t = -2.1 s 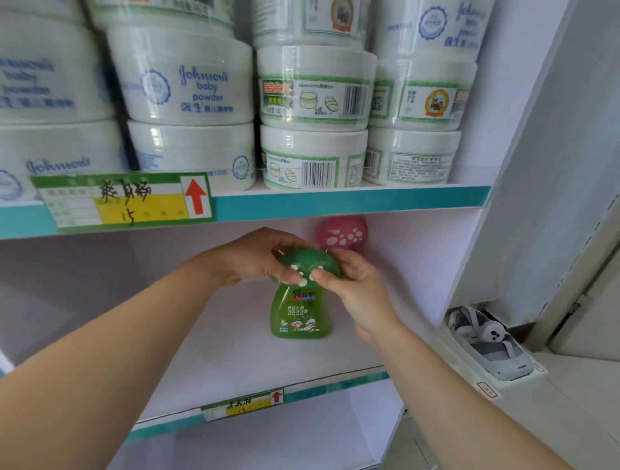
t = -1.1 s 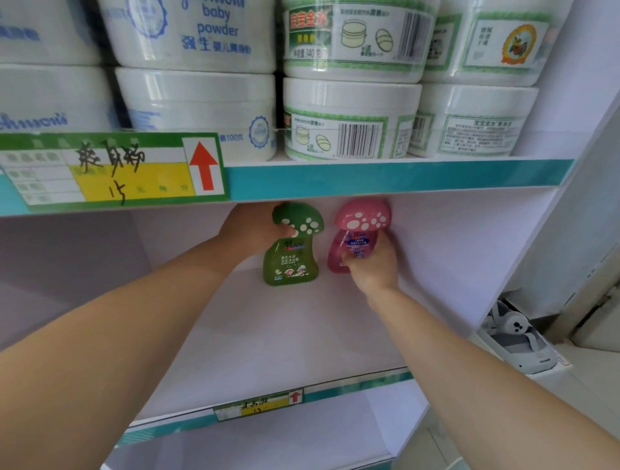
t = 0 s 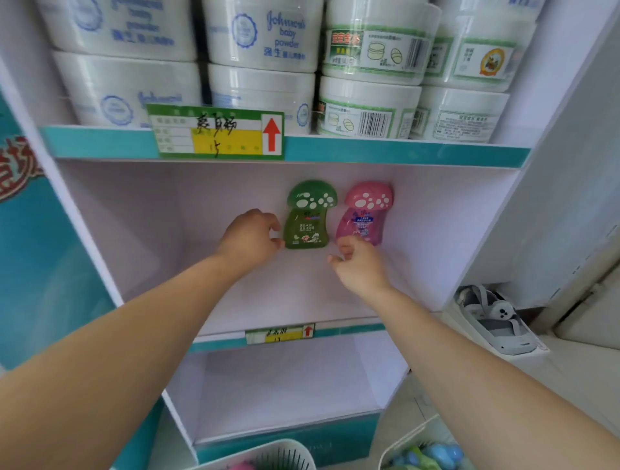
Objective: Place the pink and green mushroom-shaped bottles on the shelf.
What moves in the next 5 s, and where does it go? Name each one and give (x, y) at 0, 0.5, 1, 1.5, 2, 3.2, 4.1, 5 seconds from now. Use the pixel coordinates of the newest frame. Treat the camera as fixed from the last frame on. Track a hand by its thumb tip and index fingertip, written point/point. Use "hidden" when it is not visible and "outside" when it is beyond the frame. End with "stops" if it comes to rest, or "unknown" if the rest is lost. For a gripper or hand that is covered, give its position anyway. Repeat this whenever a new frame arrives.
green mushroom-shaped bottle: hidden outside outside outside outside outside outside (179, 335)
pink mushroom-shaped bottle: hidden outside outside outside outside outside outside (291, 349)
left hand: (282, 238)/(277, 224) (236, 332)/(242, 315) outside outside outside outside outside (196, 325)/(153, 293)
right hand: (331, 256)/(337, 239) (304, 333)/(306, 314) outside/(266, 462) outside outside outside outside/(268, 430) (290, 305)/(321, 248)

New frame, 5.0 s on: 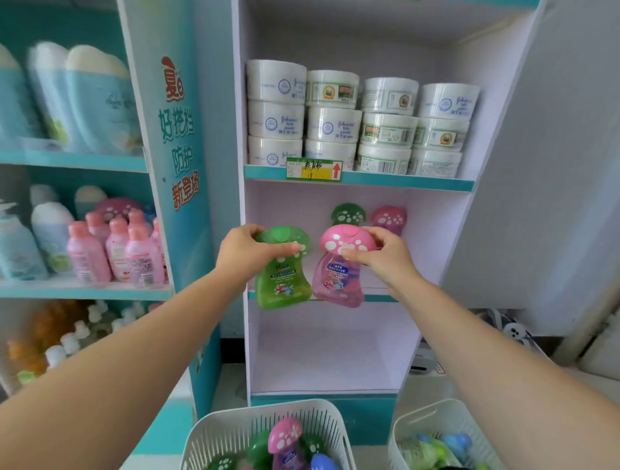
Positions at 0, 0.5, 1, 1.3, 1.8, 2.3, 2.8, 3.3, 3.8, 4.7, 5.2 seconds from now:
green mushroom-shaped bottle: (282, 267) (287, 264) (293, 251) (292, 252) (293, 251) (290, 251) (288, 241) (282, 237) (279, 235) stops
pink mushroom-shaped bottle: (342, 265) (335, 241) (313, 228) (309, 226) (306, 223) (307, 224) stops
left hand: (304, 245)/(278, 239) (304, 241)/(284, 236) (308, 231)/(290, 226) (306, 232)/(289, 227) (308, 233)/(291, 227) (307, 234)/(288, 227) (304, 228)/(289, 214) (293, 222)/(281, 214) (285, 216)/(275, 208) (285, 217)/(279, 209) (285, 213)/(281, 207)
right hand: (340, 253)/(356, 230) (332, 232)/(353, 212) (308, 228)/(322, 213) (305, 228)/(318, 213) (304, 222)/(314, 208) (313, 219)/(316, 201) (320, 229)/(319, 210) (322, 230)/(317, 208) (316, 222)/(312, 201) (323, 231)/(318, 200) (327, 232)/(324, 204)

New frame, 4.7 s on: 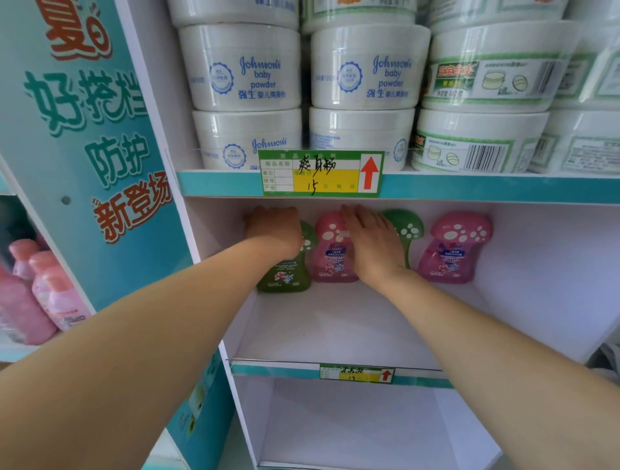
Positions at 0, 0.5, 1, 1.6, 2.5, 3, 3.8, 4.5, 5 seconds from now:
green mushroom-shaped bottle: (403, 236) (403, 236) (380, 247) (387, 248) (400, 239) stops
green mushroom-shaped bottle: (289, 260) (290, 253) (296, 251) (283, 240) (293, 251) (297, 249) (289, 250) stops
pink mushroom-shaped bottle: (334, 247) (336, 245) (337, 247) (339, 247) (340, 244) (341, 245) (346, 235) stops
left hand: (296, 233)/(288, 221) (298, 225)/(292, 215) (299, 236)/(294, 212) (352, 232)/(340, 207) (295, 241)/(294, 221) (301, 241)/(297, 216) (290, 320)/(285, 288) outside outside
right hand: (354, 252)/(346, 205) (360, 253)/(356, 211) (390, 235)/(383, 211) (398, 243)/(389, 213) (346, 236)/(351, 208) (358, 237)/(354, 206) (370, 329)/(366, 299) outside/(337, 468) outside

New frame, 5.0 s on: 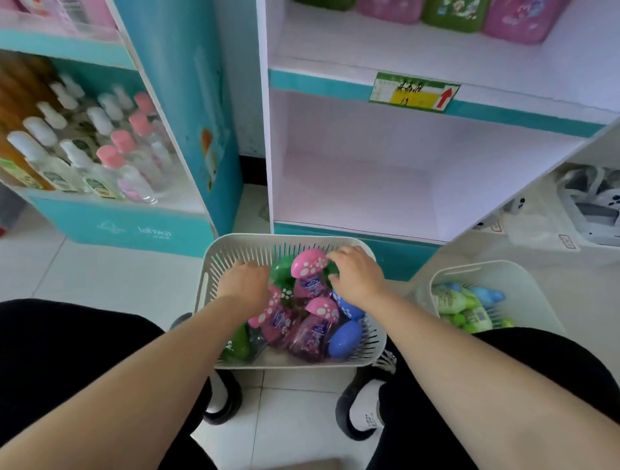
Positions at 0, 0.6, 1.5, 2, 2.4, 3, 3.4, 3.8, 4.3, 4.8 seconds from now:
green mushroom-shaped bottle: (238, 342) (238, 342) (238, 325) (253, 278) (274, 228) (404, 3) outside outside outside outside
pink mushroom-shaped bottle: (273, 316) (274, 303) (281, 272) (305, 242) (359, 203) (581, 11) outside outside outside outside
left hand: (267, 286)/(264, 274) (260, 305)/(263, 293) (230, 325)/(245, 306) (262, 271)/(255, 245) (285, 207)/(262, 183) outside outside outside outside outside
right hand: (330, 273)/(327, 255) (288, 306)/(288, 285) (278, 287)/(292, 272) (298, 259)/(315, 236) (344, 222)/(359, 192) (478, 87)/(501, 49) outside outside (530, 23)/(554, 7) outside/(567, 7)

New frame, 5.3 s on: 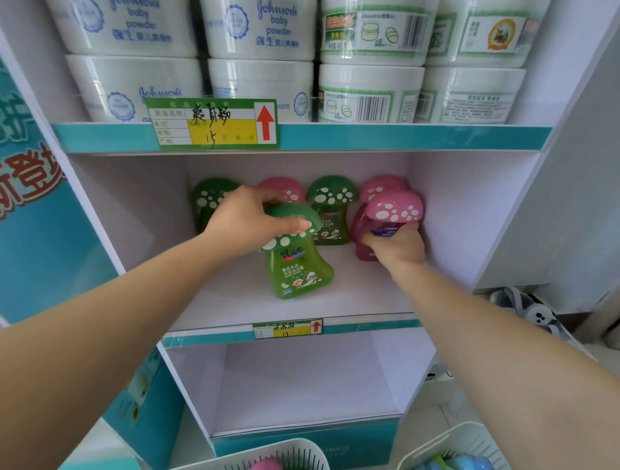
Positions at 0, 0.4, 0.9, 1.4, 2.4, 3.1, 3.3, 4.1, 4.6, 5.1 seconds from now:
green mushroom-shaped bottle: (295, 251) (306, 249) (318, 237) (321, 234) (333, 227) stops
left hand: (311, 221)/(286, 196) (322, 220)/(299, 194) (342, 214)/(317, 193) (344, 211)/(320, 192) (357, 213)/(340, 184) (290, 274)/(287, 250) (276, 326)/(276, 300) outside outside outside
right hand: (361, 234)/(397, 223) (359, 237)/(395, 229) (371, 242)/(402, 231) (375, 240)/(406, 229) (372, 264)/(398, 245) (343, 298)/(350, 278) (327, 336)/(327, 319) outside outside outside

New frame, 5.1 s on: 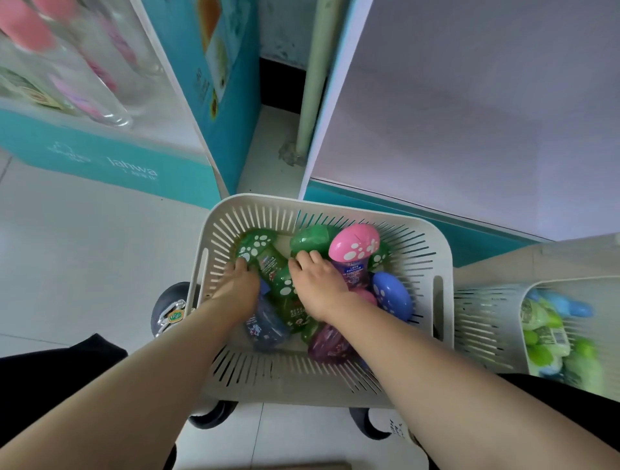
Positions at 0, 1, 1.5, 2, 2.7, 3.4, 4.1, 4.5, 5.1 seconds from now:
blue mushroom-shaped bottle: (263, 318) (284, 315) hidden hidden hidden hidden hidden hidden hidden
green mushroom-shaped bottle: (289, 297) (357, 279) outside hidden hidden hidden hidden hidden hidden
left hand: (246, 297)/(249, 273) (295, 274)/(282, 232) (525, 215)/(456, 59) unknown
right hand: (309, 283)/(293, 253) (344, 273)/(361, 218) (617, 267)/outside unknown

